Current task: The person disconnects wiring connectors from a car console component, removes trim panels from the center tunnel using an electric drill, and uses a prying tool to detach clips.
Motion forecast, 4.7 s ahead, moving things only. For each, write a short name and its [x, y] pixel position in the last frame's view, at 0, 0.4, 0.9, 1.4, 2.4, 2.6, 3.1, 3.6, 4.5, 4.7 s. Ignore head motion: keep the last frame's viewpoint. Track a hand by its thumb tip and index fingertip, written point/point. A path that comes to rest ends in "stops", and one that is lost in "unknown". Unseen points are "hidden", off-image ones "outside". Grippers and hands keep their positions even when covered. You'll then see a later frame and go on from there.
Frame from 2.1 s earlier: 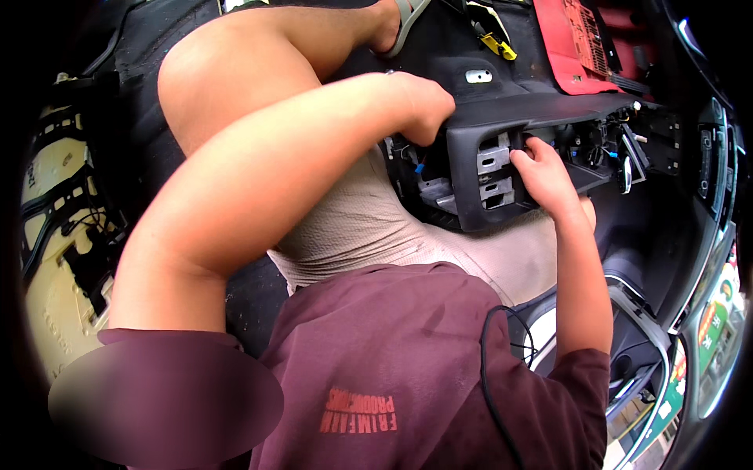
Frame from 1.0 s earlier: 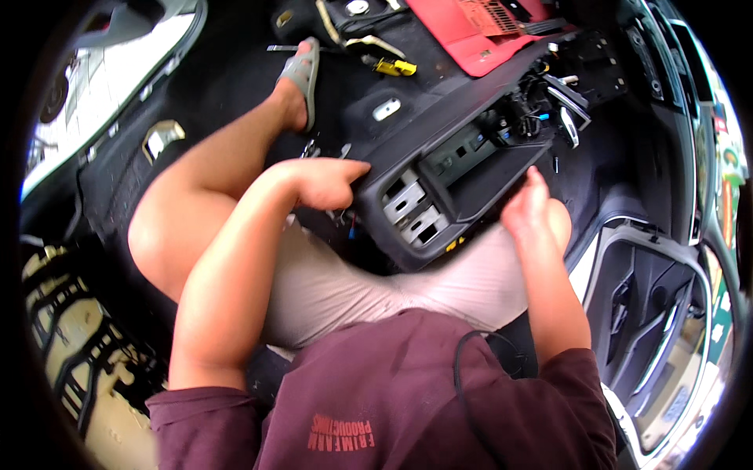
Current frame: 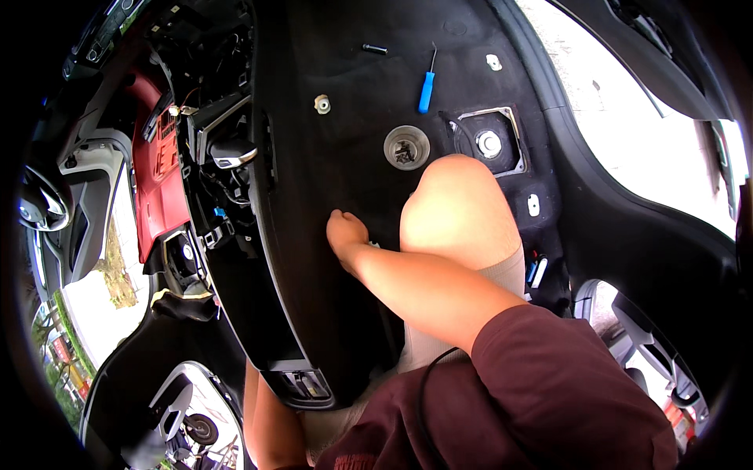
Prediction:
clear plastic cup of screws: [406, 147] [406, 147] [406, 147] [390, 152] outside stops
left hand: [252, 313]/[275, 300] [252, 313]/[275, 301] [233, 289]/[257, 278] [171, 192]/[175, 187] [254, 45]/[238, 41] [253, 45]/[237, 39] [238, 62]/[209, 56] [230, 72]/[201, 64] [232, 56]/[205, 55] [242, 48]/[218, 47]
right hand: [339, 210]/[336, 221] [334, 213]/[332, 223] [316, 229]/[327, 206] [410, 174]/[387, 136] [410, 5]/outside [411, 11]/outside [403, 30]/[405, 31] [413, 37]/[414, 36] [414, 44]/[420, 44] [413, 41]/[422, 42]

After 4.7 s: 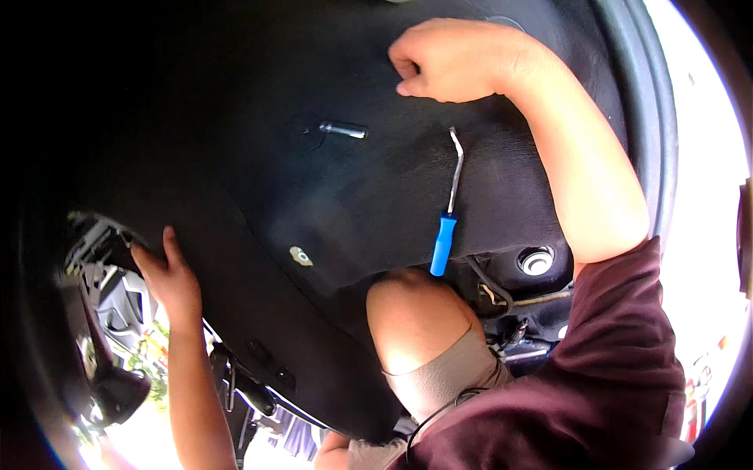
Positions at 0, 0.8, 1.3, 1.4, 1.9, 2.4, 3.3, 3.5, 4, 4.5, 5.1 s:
blue cordless drill: hidden hidden [528, 330] [538, 338] [160, 228] [215, 9] outside outside outside outside hidden
left hand: [164, 229]/[143, 230] [170, 193]/[156, 213] [179, 199]/[162, 213] [181, 200]/[164, 212] [173, 214]/[159, 228] [179, 252]/[145, 246] [188, 277]/[148, 276] [187, 278]/[146, 279] [187, 280]/[147, 279] [189, 286]/[146, 284] [190, 288]/[148, 287]
right hand: [408, 85]/[427, 80] [516, 310]/[519, 306] [530, 345]/[540, 331] [535, 360]/[547, 347] [214, 286]/[159, 184] unknown

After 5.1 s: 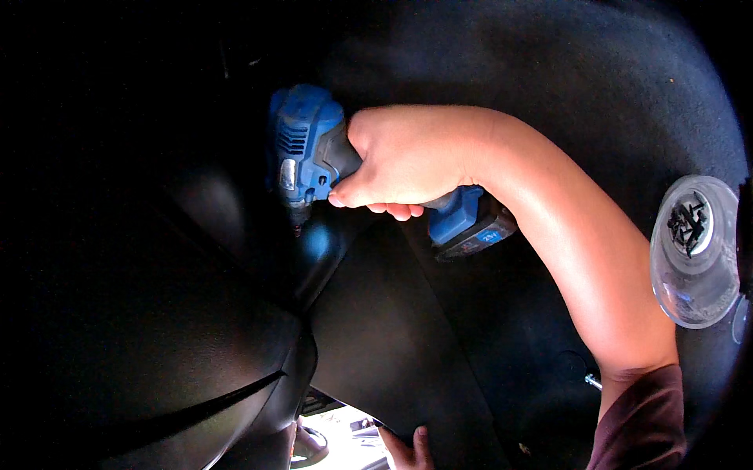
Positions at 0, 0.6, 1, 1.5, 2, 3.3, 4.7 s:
blue cordless drill: [335, 153] [348, 131] [350, 139] [351, 136] [354, 130] [328, 142] [452, 160]
right hand: [341, 201]/[381, 208] [339, 179]/[383, 197] [341, 185]/[379, 200] [340, 181]/[378, 197] [343, 178]/[382, 194] [326, 193]/[372, 213] [378, 105]/[396, 122]

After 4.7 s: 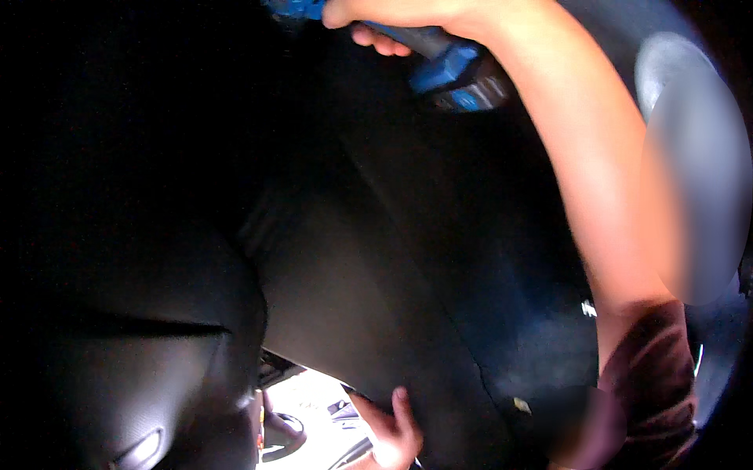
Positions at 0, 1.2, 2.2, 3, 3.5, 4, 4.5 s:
blue cordless drill: [418, 45] [543, 319] stops
left hand: [400, 394]/[352, 374] [411, 352]/[386, 356] [413, 359]/[389, 361] [412, 360]/[386, 359] [414, 359]/[389, 358] [413, 358]/[388, 359] [409, 350]/[385, 352]
right hand: [338, 9]/[356, 27] [551, 74]/[534, 63] [274, 189]/[242, 151] [236, 157]/[240, 128] [236, 156]/[238, 122] [234, 159]/[235, 119] [512, 196]/[502, 163]

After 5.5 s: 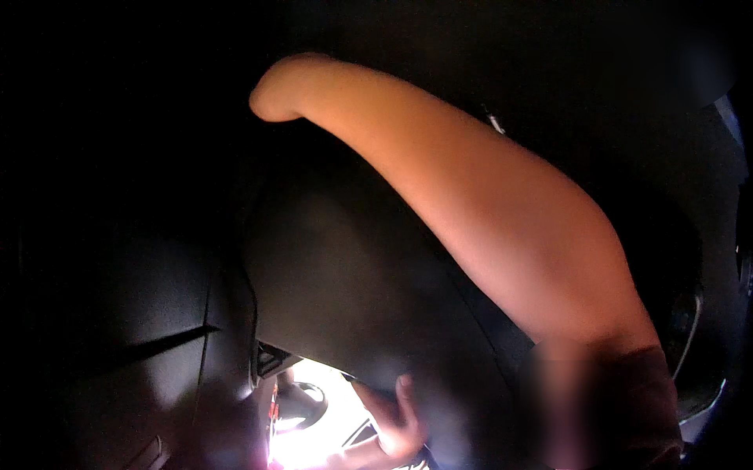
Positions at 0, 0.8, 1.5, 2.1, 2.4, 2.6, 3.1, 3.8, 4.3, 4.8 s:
black plastic trim panel: [241, 153] [249, 155] [253, 160] [258, 156] [249, 177] [269, 158] [297, 104] [370, 108] [465, 389] outside
left hand: [403, 377]/[351, 358] [405, 381]/[360, 359] [407, 379]/[359, 358] [408, 376]/[373, 358] [337, 393]/[332, 368] [242, 243]/[278, 215] [243, 181]/[270, 148] [417, 387]/[437, 359] [410, 366]/[405, 351] outside
right hand: [259, 99]/[267, 90] [289, 78]/[299, 76] [290, 79]/[303, 68] [292, 91]/[333, 78] [286, 108]/[331, 96] [308, 73]/[330, 74] [344, 53]/[344, 56] [376, 30]/[374, 44] [593, 364]/[596, 305] outside

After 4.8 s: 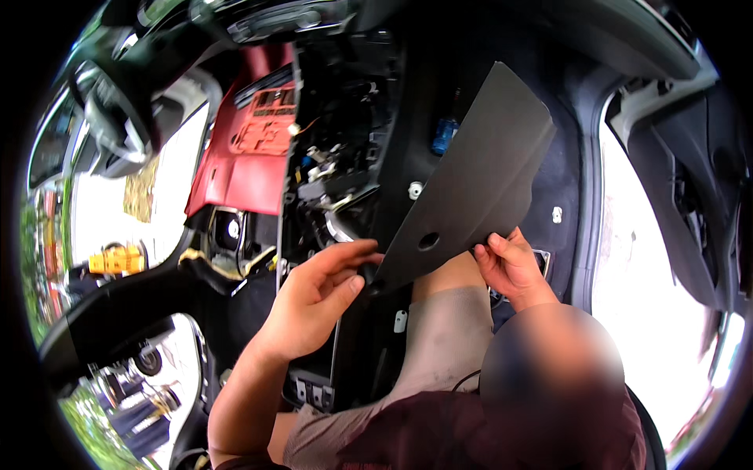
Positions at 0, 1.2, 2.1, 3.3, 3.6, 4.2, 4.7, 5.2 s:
right hand: [492, 233]/[488, 212] [324, 323]/[320, 324] [440, 229]/[432, 226] [461, 155]/[468, 132] [461, 147]/[467, 130] [456, 127]/[461, 111] stops

